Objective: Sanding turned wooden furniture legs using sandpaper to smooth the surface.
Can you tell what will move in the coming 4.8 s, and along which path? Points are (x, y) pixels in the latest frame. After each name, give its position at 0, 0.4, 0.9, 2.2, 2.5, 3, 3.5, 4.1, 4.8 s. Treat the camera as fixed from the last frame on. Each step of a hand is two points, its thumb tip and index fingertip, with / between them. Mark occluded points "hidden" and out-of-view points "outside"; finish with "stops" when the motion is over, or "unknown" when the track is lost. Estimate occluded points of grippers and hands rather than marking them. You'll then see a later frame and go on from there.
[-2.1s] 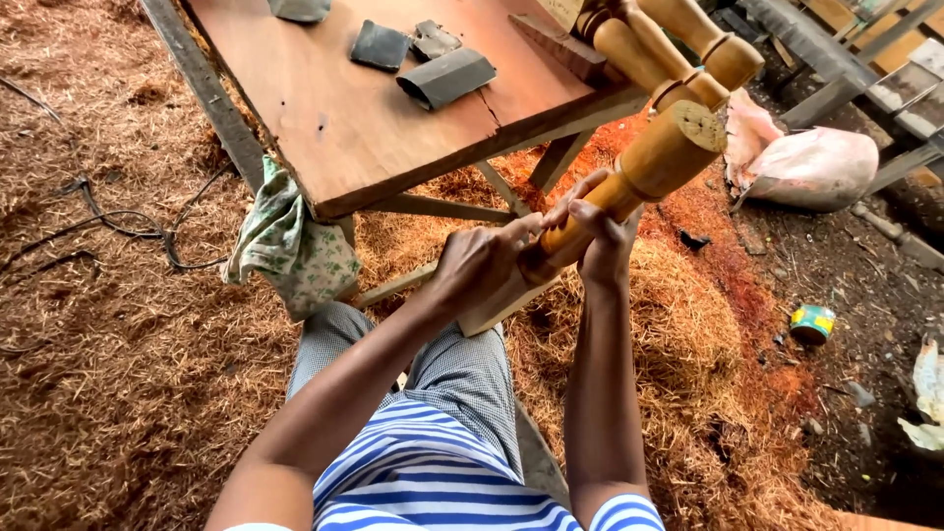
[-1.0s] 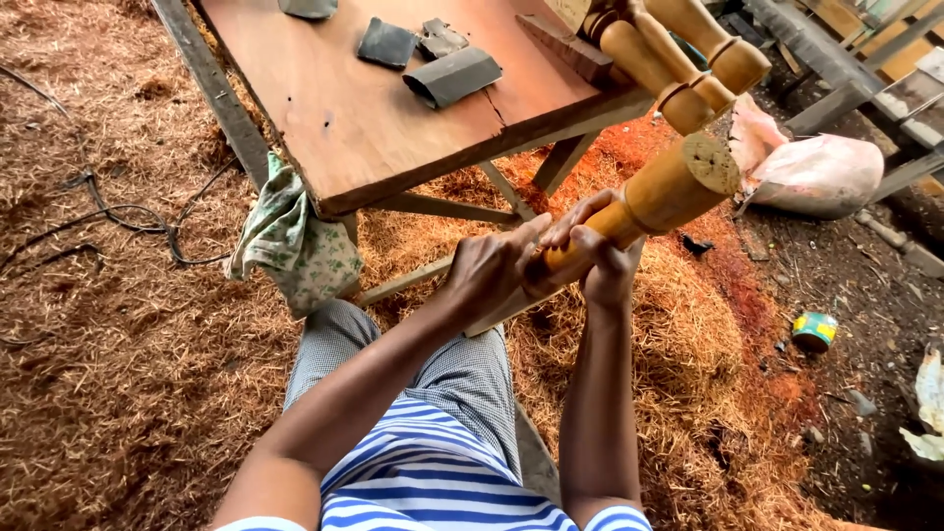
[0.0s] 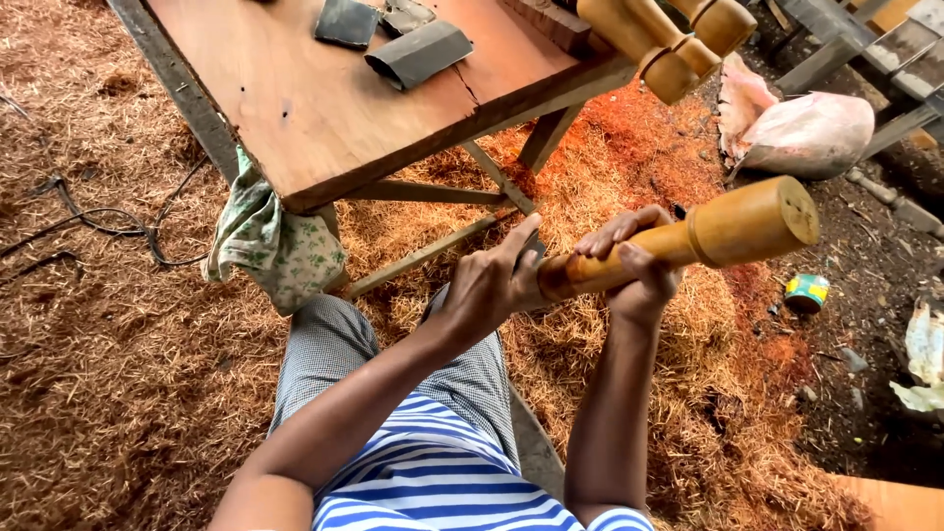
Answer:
turned wooden furniture leg: (627, 260) (616, 233) (586, 200) (573, 177) (572, 171) (573, 169) (575, 171) (573, 172) (571, 181)
small worn folded sandpaper: (531, 251) hidden hidden hidden hidden (513, 208) hidden hidden hidden
left hand: (529, 253)/(528, 211) (543, 231)/(550, 197) (516, 220)/(525, 189) (504, 213)/(501, 185) (509, 195)/(505, 166) (508, 206)/(503, 179) (505, 215)/(505, 183) (513, 192)/(514, 191) (515, 216)/(514, 203)
right hand: (627, 248)/(629, 230) (600, 220)/(607, 208) (567, 189)/(573, 178) (565, 144)/(560, 147) (563, 138)/(560, 143) (565, 135)/(566, 138) (566, 140)/(566, 139) (557, 154)/(557, 149) (562, 158)/(562, 151)

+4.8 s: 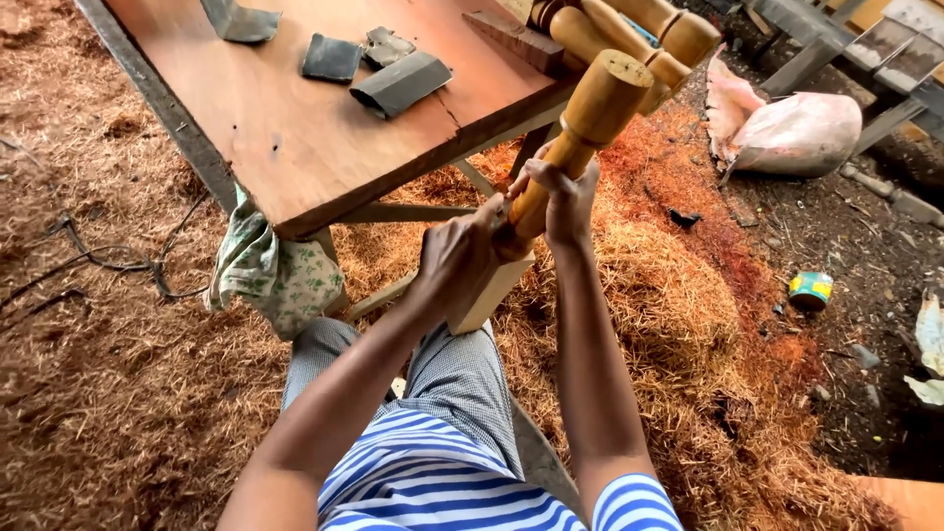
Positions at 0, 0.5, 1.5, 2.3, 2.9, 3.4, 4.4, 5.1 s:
turned wooden furniture leg: (546, 186) (551, 188) (599, 293) (586, 282) (605, 267) (597, 262) (569, 239) (547, 226)
small worn folded sandpaper: hidden hidden hidden hidden (473, 278) (505, 267) hidden hidden
left hand: (498, 223)/(497, 211) (514, 233)/(499, 205) (465, 333)/(506, 283) (469, 324)/(502, 267) (474, 280)/(470, 233) (507, 274)/(500, 219) (496, 263)/(507, 202) (488, 251)/(494, 194)
right hand: (533, 164)/(536, 158) (538, 176)/(546, 160) (608, 292)/(601, 276) (588, 283)/(585, 259) (629, 260)/(637, 230) (610, 251)/(624, 220) (551, 230)/(562, 210) (537, 219)/(552, 187)

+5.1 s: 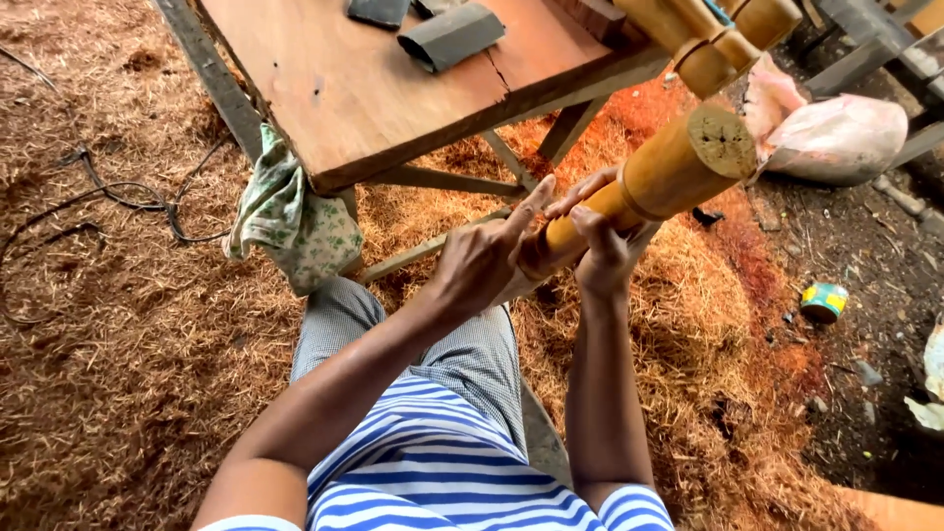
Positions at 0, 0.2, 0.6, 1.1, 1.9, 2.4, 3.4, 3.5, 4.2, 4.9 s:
turned wooden furniture leg: (593, 218) (602, 217) (603, 219) (608, 233) (601, 236) (625, 243) (641, 292) (640, 293) (643, 277) (628, 267)
small worn folded sandpaper: hidden hidden hidden hidden hidden (493, 257) (553, 273) (556, 275) hidden hidden
left hand: (522, 239)/(538, 181) (502, 258)/(535, 196) (505, 251)/(539, 195) (524, 240)/(538, 181) (528, 235)/(538, 179) (494, 265)/(485, 206) (546, 289)/(553, 230) (541, 290)/(561, 231) (555, 269)/(579, 209) (543, 283)/(557, 221)
right hand: (584, 210)/(603, 180) (594, 203)/(604, 183) (593, 210)/(604, 188) (602, 220)/(615, 198) (588, 227)/(599, 207) (645, 234)/(646, 205) (665, 296)/(653, 271) (665, 296)/(652, 273) (664, 277)/(654, 256) (644, 260)/(636, 245)

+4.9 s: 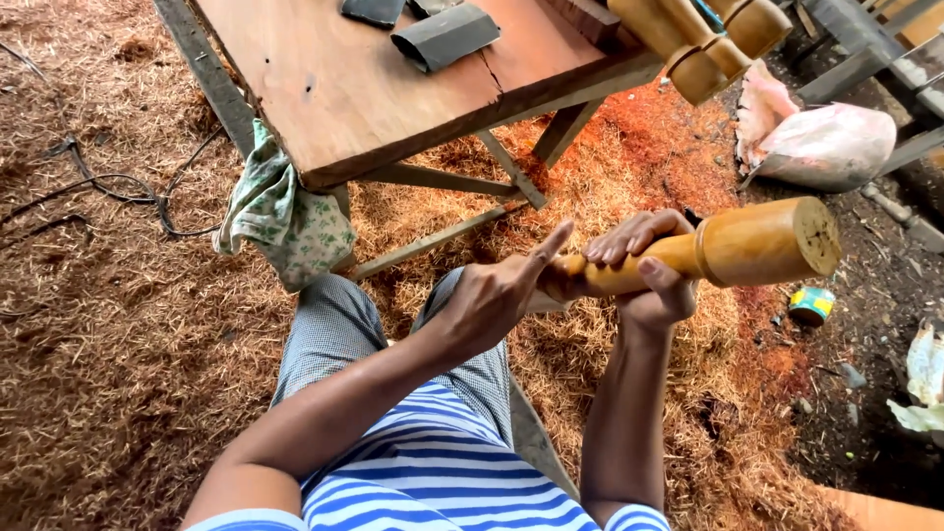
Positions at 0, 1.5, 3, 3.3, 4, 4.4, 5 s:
turned wooden furniture leg: (631, 268) (625, 258) (630, 256) (631, 277) (641, 302) (635, 275) (629, 251)
small worn folded sandpaper: hidden hidden hidden hidden (522, 274) (511, 290) (464, 142)
left hand: (542, 282)/(560, 219) (556, 242)/(584, 180) (557, 251)/(579, 193) (552, 254)/(577, 202) (524, 293)/(557, 257) (502, 306)/(542, 261) (479, 245)/(510, 193)
right hand: (648, 263)/(639, 246) (633, 256)/(627, 236) (644, 251)/(637, 234) (648, 293)/(636, 269) (666, 326)/(651, 298) (659, 284)/(646, 263) (672, 232)/(659, 217)

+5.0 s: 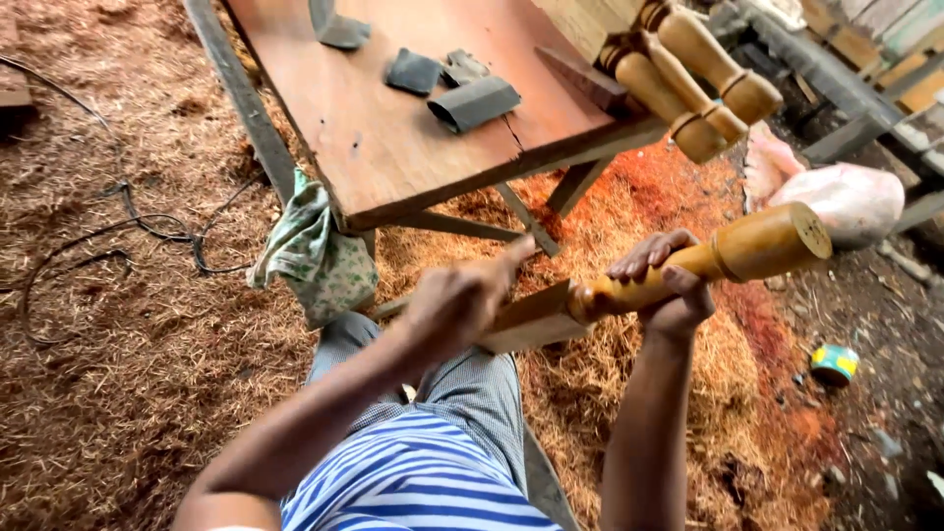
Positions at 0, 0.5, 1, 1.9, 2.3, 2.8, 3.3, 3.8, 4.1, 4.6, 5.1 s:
turned wooden furniture leg: (634, 289) (636, 279) (637, 279) (637, 271) (652, 271) (643, 277) (636, 281) (635, 286) (621, 285) (616, 269) (618, 272)
small worn folded sandpaper: (481, 181) (444, 58) (472, 80) stops
bent gray-green sandpaper sheet: (336, 27) (336, 27) (336, 27) (376, 32) outside (525, 256) (538, 290) (532, 292) (523, 291) (522, 289) (518, 282)
left hand: (495, 281)/(524, 234) (437, 44)/outside outside (391, 51)/outside outside (520, 264)/(513, 216) (540, 288)/(540, 263) (537, 286)/(543, 262) (533, 287)/(537, 279) (542, 286)/(526, 258) (533, 274)/(526, 262)
right hand: (674, 272)/(661, 259) (660, 260)/(652, 247) (662, 258)/(654, 247) (656, 253)/(648, 242) (679, 253)/(668, 243) (668, 256)/(668, 244) (663, 250)/(679, 245) (653, 257)/(663, 251) (640, 258)/(652, 251) (624, 238)/(627, 236) (645, 238)/(639, 237)

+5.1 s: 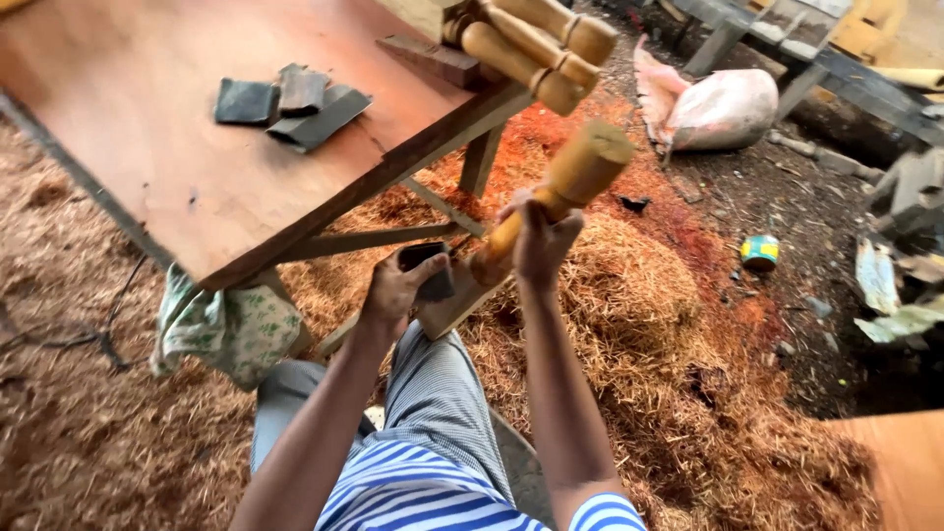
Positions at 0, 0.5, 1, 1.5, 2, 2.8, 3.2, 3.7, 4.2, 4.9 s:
turned wooden furniture leg: (512, 232) (511, 231) (502, 234) (500, 228) (497, 219) (494, 217) (491, 217) (490, 216) (491, 217) (498, 221)
bent gray-green sandpaper sheet: (428, 271) (446, 266) (444, 265) (441, 258) (444, 246) (439, 246) (437, 245) (437, 243) (437, 247) (424, 261)
left hand: (440, 259)/(434, 248) (465, 255)/(456, 254) (465, 253)/(449, 248) (458, 247)/(448, 244) (461, 230)/(449, 226) (453, 230)/(444, 237) (451, 229)/(445, 233) (451, 227)/(444, 231) (449, 232)/(440, 235) (435, 244)/(428, 244)
right hand: (525, 191)/(520, 192) (521, 189)/(525, 186) (510, 190)/(514, 189) (499, 184)/(498, 193) (499, 176)/(503, 182) (500, 170)/(501, 174) (492, 174)/(494, 174) (489, 173)/(493, 175) (494, 175)/(496, 171) (507, 168)/(510, 170)

